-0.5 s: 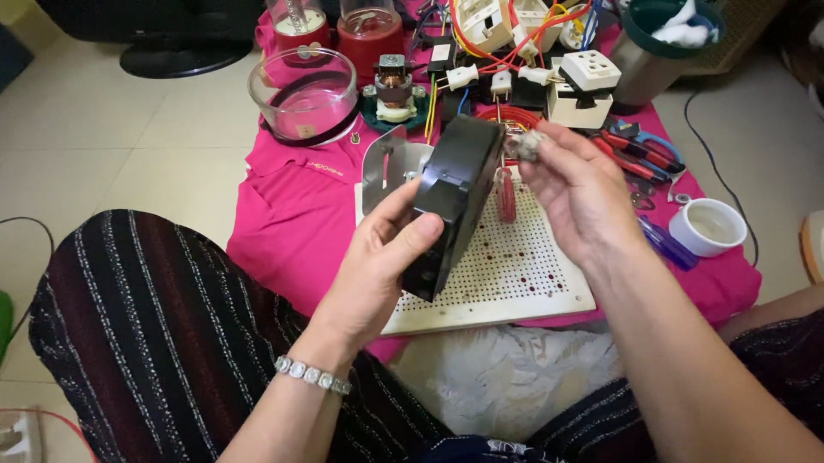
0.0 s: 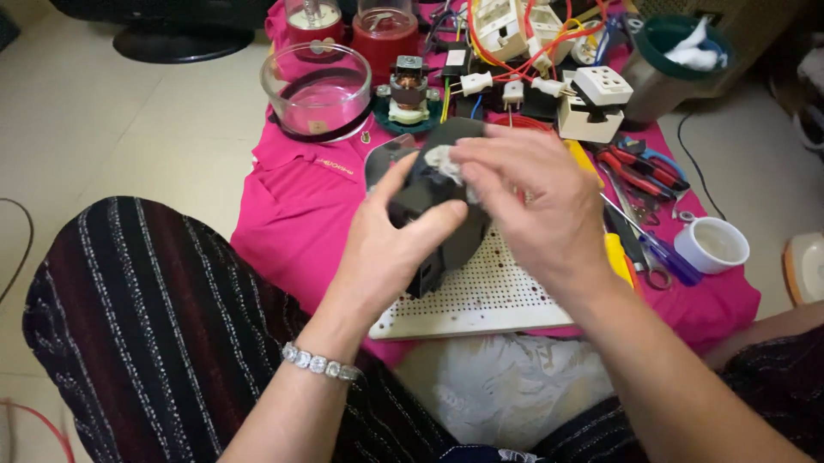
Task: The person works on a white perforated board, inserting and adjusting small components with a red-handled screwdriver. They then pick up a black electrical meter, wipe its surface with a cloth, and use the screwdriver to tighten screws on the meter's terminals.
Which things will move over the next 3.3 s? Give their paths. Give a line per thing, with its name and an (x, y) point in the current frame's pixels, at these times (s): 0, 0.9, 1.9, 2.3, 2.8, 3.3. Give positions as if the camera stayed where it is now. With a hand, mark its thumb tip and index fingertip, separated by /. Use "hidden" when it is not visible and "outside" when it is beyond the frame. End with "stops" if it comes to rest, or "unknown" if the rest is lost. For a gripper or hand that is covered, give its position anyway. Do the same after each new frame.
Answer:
black plastic electrical meter housing: (444, 206) (451, 204) (460, 196) (461, 203) (439, 205) (432, 213)
small crumpled white cloth: (447, 166) (449, 172) (517, 145) (481, 142) (459, 180) (481, 148)
left hand: (454, 213)/(434, 159) (454, 235)/(443, 172) (441, 254)/(433, 182) (446, 253)/(440, 182) (432, 251)/(430, 183) (411, 247)/(405, 180)
right hand: (469, 176)/(459, 154) (465, 164)/(461, 149) (533, 144)/(518, 143) (497, 139)/(485, 126) (467, 193)/(464, 175) (495, 161)/(490, 139)

